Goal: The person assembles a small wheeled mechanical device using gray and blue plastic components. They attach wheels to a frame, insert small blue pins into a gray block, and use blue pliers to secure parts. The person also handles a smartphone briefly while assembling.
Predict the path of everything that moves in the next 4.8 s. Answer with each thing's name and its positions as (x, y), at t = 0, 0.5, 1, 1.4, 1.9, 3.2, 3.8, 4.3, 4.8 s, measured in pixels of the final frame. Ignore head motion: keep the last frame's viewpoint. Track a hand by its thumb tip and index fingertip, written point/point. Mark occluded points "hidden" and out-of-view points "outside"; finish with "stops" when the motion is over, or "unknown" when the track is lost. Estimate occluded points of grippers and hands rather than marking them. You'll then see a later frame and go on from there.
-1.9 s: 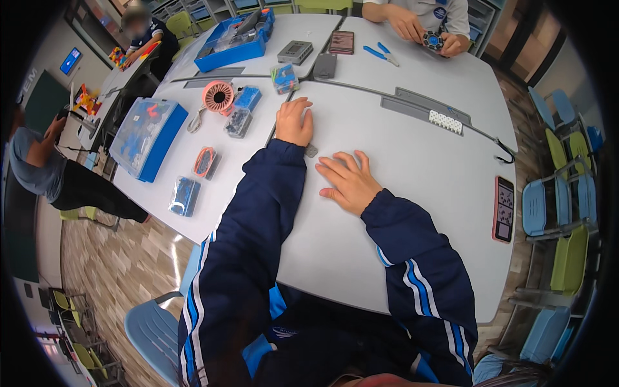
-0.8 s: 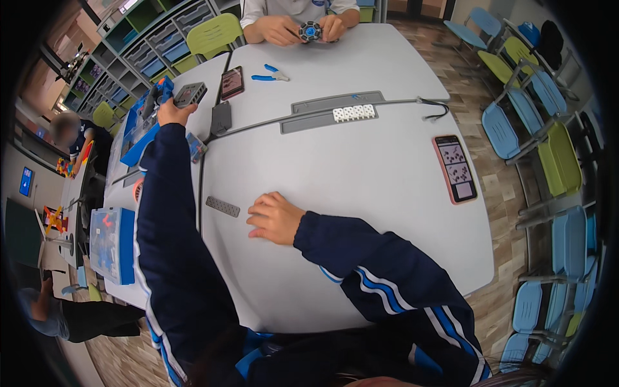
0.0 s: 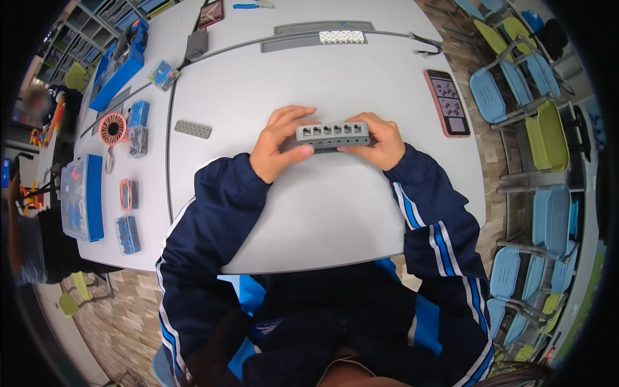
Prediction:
gray controller block with ports: (333, 135) (332, 140) (326, 141) (325, 146) stops
small clear box of blue pins: (139, 113) (139, 113) (139, 113) (139, 113) (139, 113) (139, 113) (143, 109) (190, 71) (289, 64)
left hand: (312, 153)/(314, 122) (311, 158)/(312, 134) (308, 159)/(308, 134) (306, 161)/(308, 140) (308, 168)/(316, 143) (204, 132)/(188, 91) (147, 117)/(133, 112) (190, 80)/(180, 71) (290, 76)/(285, 58)
right hand: (344, 149)/(344, 125) (341, 152)/(340, 112) (342, 155)/(339, 124) (342, 167)/(336, 136) (357, 38)/(361, 35) (351, 22)/(354, 21) (360, 35)/(365, 33) (353, 44)/(348, 33) (298, 74)/(296, 51)

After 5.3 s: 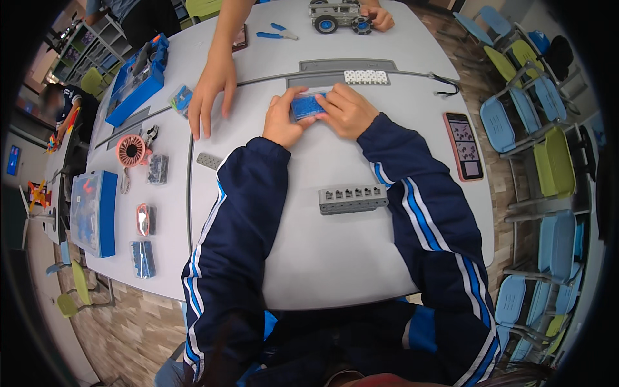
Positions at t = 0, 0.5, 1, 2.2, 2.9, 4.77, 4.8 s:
small clear box of blue pins: (309, 106) (302, 110) (304, 111) (301, 108) (305, 112) (319, 120) (320, 120)
left hand: (313, 118)/(307, 96) (316, 118)/(311, 96) (319, 122)/(312, 90) (312, 121)/(310, 95) (320, 121)/(313, 96) (326, 139)/(323, 103) (324, 138)/(322, 101)
right hand: (325, 120)/(323, 102) (320, 121)/(320, 115) (326, 117)/(322, 105) (324, 122)/(322, 115) (326, 120)/(324, 110) (328, 110)/(331, 101) (329, 107)/(332, 97)

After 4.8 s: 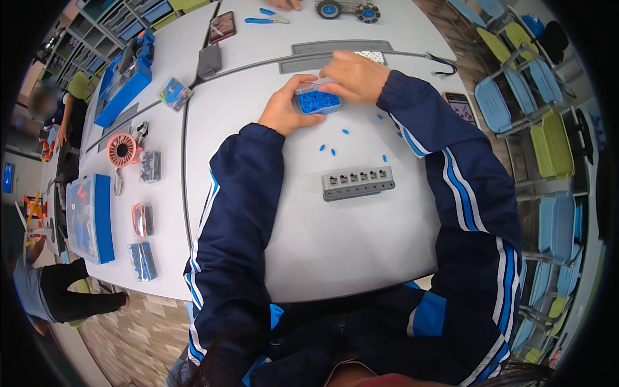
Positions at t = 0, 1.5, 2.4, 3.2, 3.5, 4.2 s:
small clear box of blue pins: (317, 100) (293, 83) stops
left hand: (322, 118)/(317, 81) (303, 125)/(311, 104) (344, 132)/(351, 123) (342, 123)/(351, 121) stops
right hand: (326, 86)/(329, 76) (353, 113)/(345, 111) (359, 137)/(355, 130) (485, 119)/(468, 115) (484, 119)/(468, 114) (472, 122)/(469, 116)

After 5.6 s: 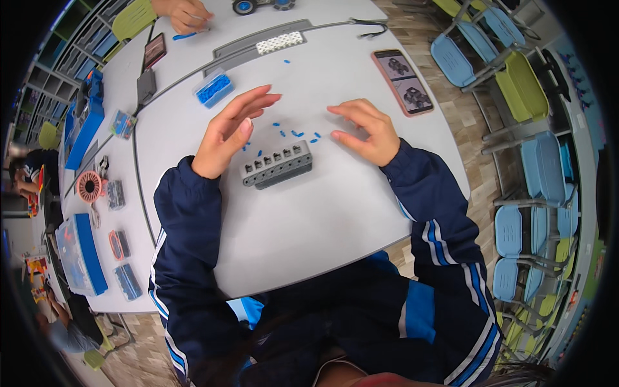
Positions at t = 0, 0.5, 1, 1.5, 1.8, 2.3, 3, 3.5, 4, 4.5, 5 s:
gray controller block with ports: (278, 164) (282, 163) (290, 189) (292, 190) (294, 189) (295, 186) (295, 184) (298, 183) (299, 184) (298, 184) (296, 196)
small blue pin: (317, 134) (316, 136) (322, 179) hidden hidden hidden hidden (321, 171) (324, 171) (324, 170) (319, 185)
left hand: (253, 123)/(267, 89) (282, 186)/(265, 145) (282, 203)/(279, 176) (282, 206)/(283, 176) (282, 206)/(283, 177) (283, 204)/(283, 174) (284, 202)/(285, 173) (285, 202)/(286, 173) (285, 202)/(286, 173) (286, 202)/(286, 173) (282, 212)/(284, 181)
right hand: (341, 134)/(336, 111) (325, 137)/(321, 131) (343, 171)/(331, 167) (340, 181)/(326, 176) (335, 175)/(328, 176) (345, 171)/(324, 169) (340, 171)/(323, 170) (332, 166)/(333, 167) (334, 162)/(332, 166) (336, 157)/(332, 164) (331, 150)/(326, 142)

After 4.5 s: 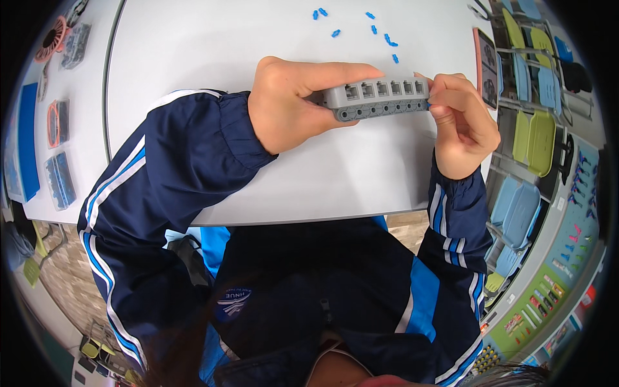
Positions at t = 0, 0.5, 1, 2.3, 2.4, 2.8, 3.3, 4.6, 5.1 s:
gray controller block with ports: (377, 99) (368, 110) (363, 118) (369, 116) stops
small blue pin: (428, 104) (418, 119) (413, 128) hidden hidden hidden hidden hidden (415, 124)
small blue pin: (395, 58) (395, 58) (407, 52) (412, 126) (412, 126) (409, 123) hidden hidden (408, 124)
left hand: (343, 112)/(375, 77) (334, 122)/(366, 86) (326, 132)/(360, 94) (340, 127)/(372, 91) (339, 126)/(371, 90) (334, 126)/(371, 91) (335, 127)/(372, 91) (336, 125)/(370, 90) (331, 127)/(367, 89)
right hand: (435, 97)/(436, 103) (429, 85)/(430, 74) (413, 60)/(412, 57) (431, 136)/(434, 120) (433, 138)/(434, 119) (441, 144)/(431, 120) (442, 146)/(429, 122) (434, 140)/(433, 124) (428, 110)/(426, 61)

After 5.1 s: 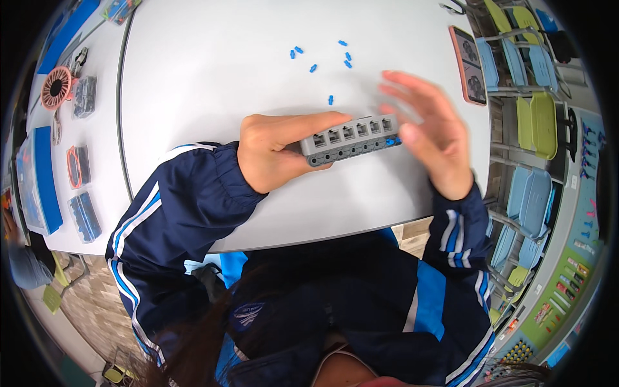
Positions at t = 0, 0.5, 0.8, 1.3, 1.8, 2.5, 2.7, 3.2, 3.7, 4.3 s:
gray controller block with ports: (350, 139) (350, 142) (335, 144) (337, 151) (348, 158) (339, 147) stops
blue-handled pliers: hidden hidden hidden hidden hidden (455, 25) (457, 31) (468, 41) (471, 46) (411, 61)
small blue pin: (398, 141) (388, 144) (382, 146) (383, 149) (393, 163) (385, 155) stops
small blue pin: (390, 142) (379, 145) (372, 147) (374, 154) (385, 168) (375, 156) stops
left hand: (322, 156)/(347, 118) (324, 160)/(343, 121) (308, 161)/(329, 123) (325, 174)/(340, 135) (328, 177)/(347, 140) (288, 199)/(322, 92) (266, 82)/(279, 60) (319, 100)/(329, 89) (317, 101)/(328, 94) (322, 108)/(335, 97)
right hand: (403, 128)/(396, 80) (382, 140)/(361, 101) (418, 26)/(396, 15) outside outside (471, 12)/outside (480, 14)/outside (477, 25)/(432, 5) (492, 34)/(450, 13) (458, 52)/(422, 35)

